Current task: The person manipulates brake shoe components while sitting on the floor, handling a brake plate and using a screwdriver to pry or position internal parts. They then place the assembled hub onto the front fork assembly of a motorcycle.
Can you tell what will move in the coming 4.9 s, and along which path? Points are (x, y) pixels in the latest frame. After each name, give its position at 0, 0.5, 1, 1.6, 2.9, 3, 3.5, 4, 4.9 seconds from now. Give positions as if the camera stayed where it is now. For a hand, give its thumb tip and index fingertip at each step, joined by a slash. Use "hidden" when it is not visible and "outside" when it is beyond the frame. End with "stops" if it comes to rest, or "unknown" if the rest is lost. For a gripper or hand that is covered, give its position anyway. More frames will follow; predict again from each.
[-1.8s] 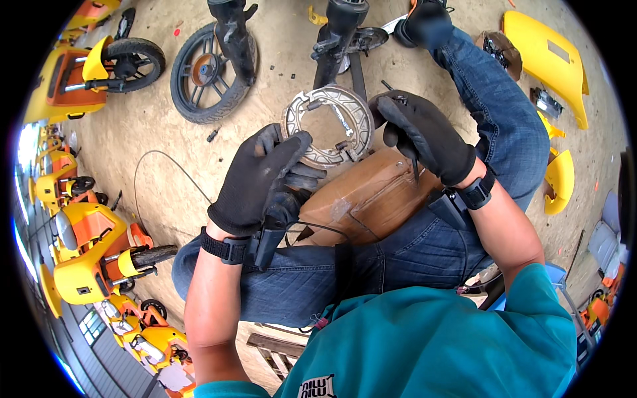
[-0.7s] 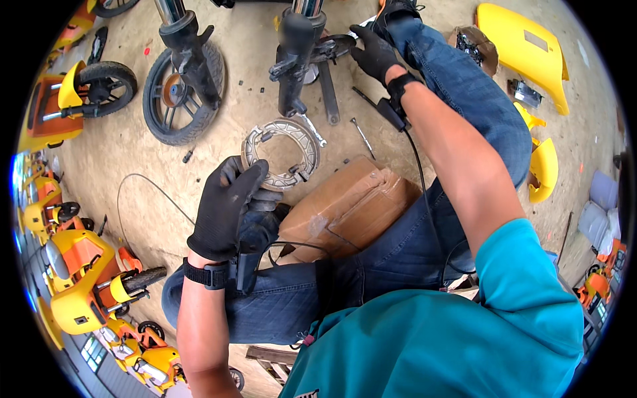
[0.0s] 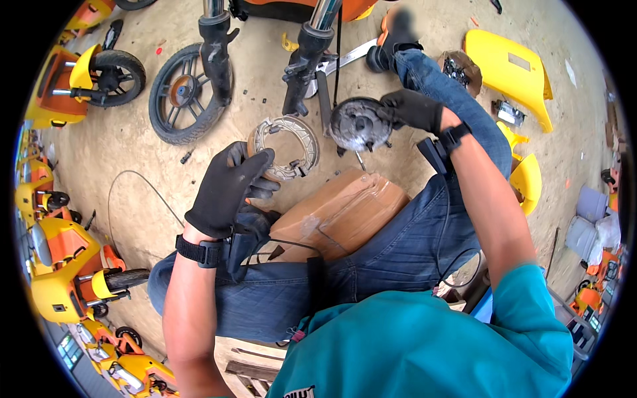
ring-shaped brake shoe pair: (284, 148) (277, 150) (289, 151) (330, 127) (365, 140) (366, 142) (374, 155) (376, 161) (370, 172)
round gray brake backing plate: (360, 124) (376, 167) (377, 159) stops
left hand: (266, 150)/(267, 163) (260, 162)/(266, 156) (275, 154)/(275, 161) (312, 142)/(321, 133) (344, 149)/(348, 130) (343, 150)/(346, 131) (345, 152)/(344, 134) (361, 156)/(355, 138) (345, 162)/(345, 149)
right hand: (378, 114)/(384, 119) (395, 144)/(399, 145) (396, 141)/(402, 142) (392, 135)/(401, 140) (394, 138)/(387, 133) (395, 139)/(388, 136) (395, 139)/(390, 137) (397, 141)/(392, 137) (396, 143)/(394, 133)

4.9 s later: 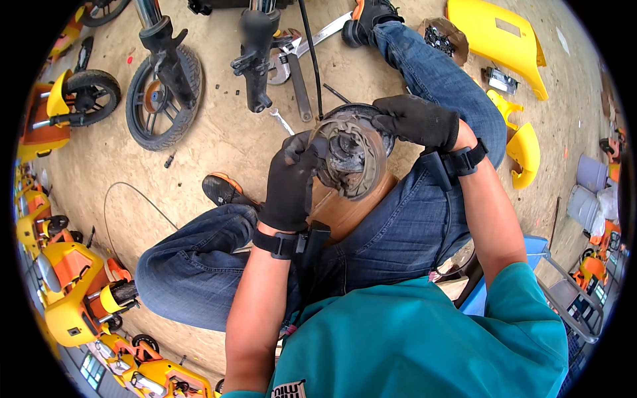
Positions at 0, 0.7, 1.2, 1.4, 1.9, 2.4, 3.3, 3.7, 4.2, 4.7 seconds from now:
ring-shaped brake shoe pair: (348, 156) (350, 164) (340, 167) (334, 165) (314, 160) (309, 159) (301, 161) (294, 158) (294, 148) (273, 158)
round gray brake backing plate: (353, 139) (350, 135) (355, 133) (352, 132) (353, 133) (352, 135) (347, 135) (347, 135) (347, 133) (350, 124)
left hand: (319, 148)/(320, 134) (329, 163)/(328, 146) (321, 163)/(323, 145) (318, 161)/(323, 147) (291, 158)/(309, 142) (319, 170)/(312, 147) (305, 165)/(299, 139) (305, 167)/(295, 139) (314, 167)/(297, 133) (265, 172)/(254, 146)
right hand: (375, 122)/(374, 111) (380, 125)/(373, 107) (359, 119)/(371, 110) (361, 121)/(369, 110) (362, 128)/(367, 106) (372, 124)/(366, 105) (377, 105)/(367, 108) (379, 116)/(372, 115) (377, 112)/(374, 118) (379, 101)/(375, 107)

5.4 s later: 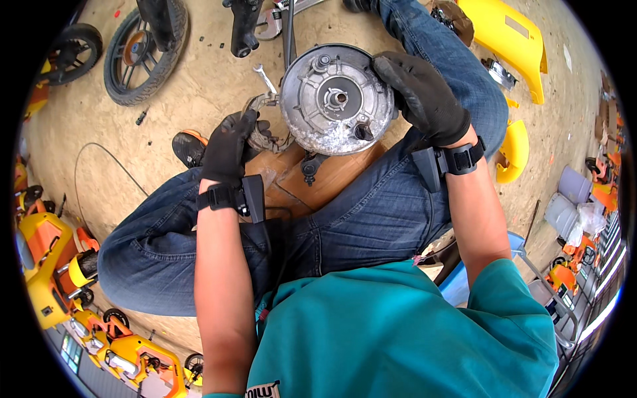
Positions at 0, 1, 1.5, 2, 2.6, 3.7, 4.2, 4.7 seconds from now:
ring-shaped brake shoe pair: (268, 123) (263, 120) (260, 126) (256, 121) (250, 114) stops
round gray brake backing plate: (337, 99) (329, 104) (328, 107) (288, 112) (261, 134) (297, 136) (292, 128) (298, 126)
metal screwdriver: hidden hidden hidden hidden (325, 93) (393, 26) (336, 136) (330, 132)
left hand: (253, 115)/(260, 114) (253, 115)/(247, 115) (251, 125)/(241, 128) (214, 103)/(247, 107) (229, 156)/(229, 116) (270, 155)/(260, 98) (277, 144)/(268, 86) (275, 135)/(271, 88)
right hand: (384, 70)/(366, 74) (367, 71)/(355, 71) (363, 68)/(357, 73) (332, 88)/(322, 102) (330, 57)/(341, 64) (428, 28)/(394, 15) (347, 146)/(332, 131) (342, 144)/(334, 137)

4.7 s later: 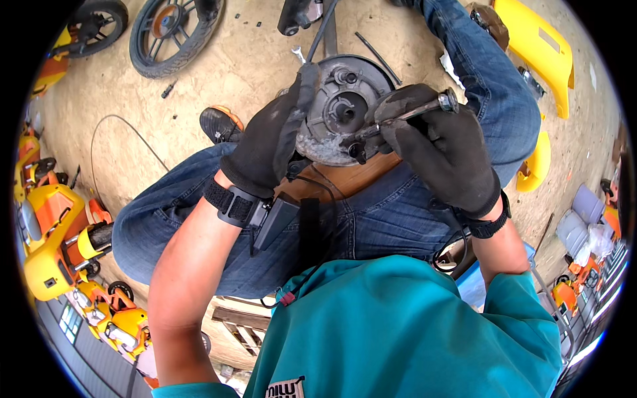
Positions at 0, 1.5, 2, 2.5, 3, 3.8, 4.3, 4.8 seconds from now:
metal screwdriver: (400, 119) (404, 117) (389, 126) (402, 130) (446, 126) (430, 129) (422, 154) (438, 161)
left hand: (321, 117)/(320, 69) (312, 115)/(316, 70) (316, 120)/(317, 66) (320, 128)/(317, 71) (310, 77)/(338, 80) (321, 113)/(342, 77) (316, 111)/(332, 80) (324, 118)/(324, 71)
right hand: (400, 133)/(391, 125) (400, 126)/(392, 121) (382, 138)/(373, 133) (394, 139)/(385, 128) (442, 133)/(441, 130) (426, 131)/(416, 131) (419, 156)/(411, 148) (439, 164)/(439, 153)

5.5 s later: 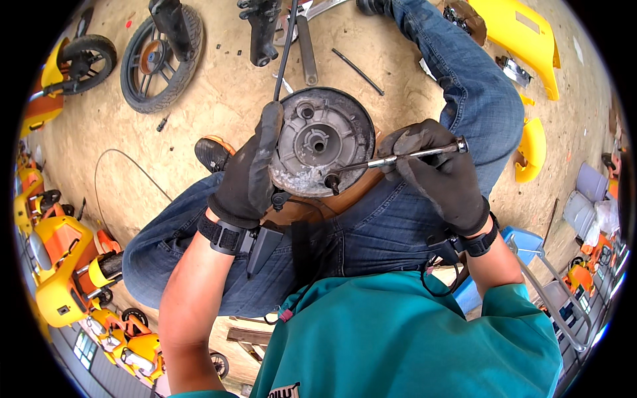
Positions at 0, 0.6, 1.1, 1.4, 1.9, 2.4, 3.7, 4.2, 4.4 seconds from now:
round gray brake backing plate: (320, 142) (319, 142) (318, 141) (322, 140) (323, 137) (327, 139) (322, 111) (334, 88) (328, 88)
metal screwdriver: (400, 158) (423, 132) (427, 111) (444, 66) (371, 27) (303, 50) (377, 114) (371, 111) (371, 111)
left hand: (280, 138)/(298, 116) (301, 164)/(281, 105) (301, 161)/(285, 107) (300, 138)/(300, 106) (301, 140)/(296, 99) (291, 124)/(301, 104) (288, 111)/(288, 78) (299, 80)/(307, 81) (295, 83)/(299, 77)
right hand: (400, 161)/(401, 153) (422, 132)/(421, 124) (430, 109)/(426, 104) (453, 63)/(440, 56) (391, 23)/(372, 15) (315, 50)/(319, 53) (369, 105)/(374, 107) (349, 51)/(341, 58) (349, 60)/(340, 66)

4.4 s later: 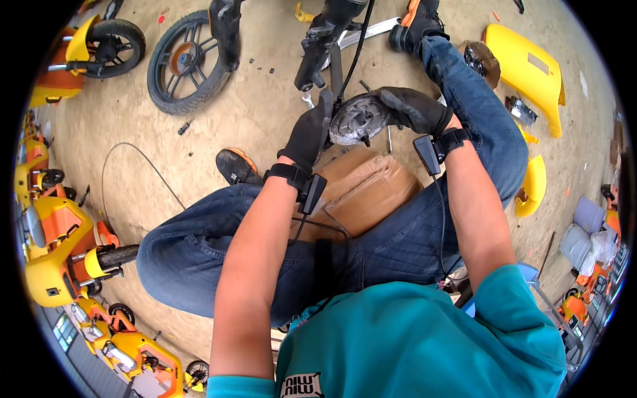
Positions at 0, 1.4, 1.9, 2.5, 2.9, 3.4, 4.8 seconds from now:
ring-shaped brake shoe pair: hidden (308, 146) (337, 155) (361, 132) (351, 126) (356, 131) (361, 135)
round gray brake backing plate: (358, 119) (357, 81) (356, 99) (349, 114) (348, 118) (348, 118) (355, 122)
left hand: (329, 110)/(331, 105) (303, 144)/(298, 138) (326, 153)/(322, 147) (345, 127)/(348, 119) (337, 124)/(330, 118) (334, 124)/(340, 115) (335, 140)/(347, 127)
right hand: (382, 96)/(370, 99) (379, 84)/(378, 80) (376, 87)/(372, 91) (373, 99)/(363, 101) (373, 96)/(361, 100) (375, 97)/(362, 107) (388, 115)/(373, 119)

